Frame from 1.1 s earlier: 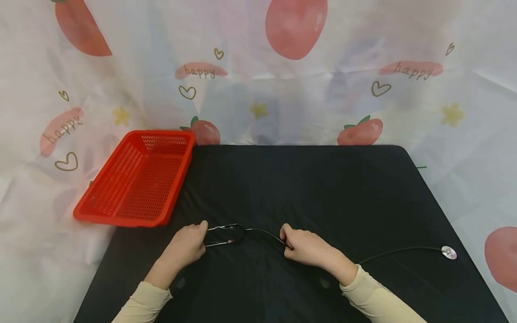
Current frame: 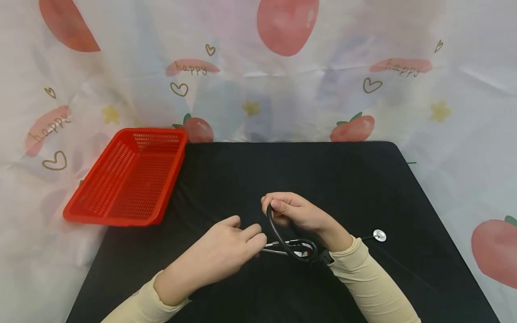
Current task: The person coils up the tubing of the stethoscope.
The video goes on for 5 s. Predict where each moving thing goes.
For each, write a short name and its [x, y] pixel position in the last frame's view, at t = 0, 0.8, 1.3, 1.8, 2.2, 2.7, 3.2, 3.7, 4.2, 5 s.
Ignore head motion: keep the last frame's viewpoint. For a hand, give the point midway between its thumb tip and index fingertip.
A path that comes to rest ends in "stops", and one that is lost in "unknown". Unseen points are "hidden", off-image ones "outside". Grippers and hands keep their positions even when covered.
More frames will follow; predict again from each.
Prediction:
black and silver stethoscope: [291, 246] [250, 200] [281, 248] [285, 248] [250, 205] [245, 204] [276, 263] [241, 214] [247, 212] [247, 215]
left hand: [262, 246] [236, 220] [254, 261] [264, 262] [241, 232] [243, 228] [258, 275] [236, 235] [248, 233] [243, 233]
right hand: [278, 213] [290, 236] [291, 220] [287, 207] [297, 220] [294, 239] [272, 206] [287, 223] [288, 235] [282, 210]

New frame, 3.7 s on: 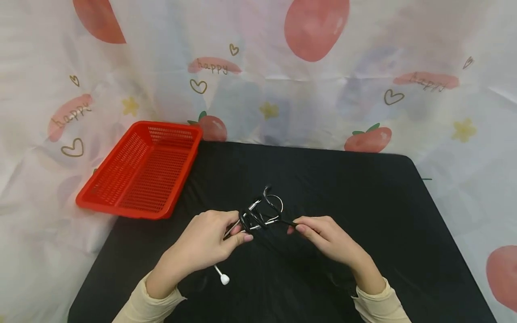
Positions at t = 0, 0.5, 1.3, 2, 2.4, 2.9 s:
black and silver stethoscope: [255, 218] [263, 216] [262, 219] [259, 208] [266, 212] [274, 215]
left hand: [252, 239] [262, 237] [258, 238] [256, 224] [264, 228] [273, 234]
right hand: [302, 231] [305, 244] [298, 216] [296, 229] [295, 236] [303, 228]

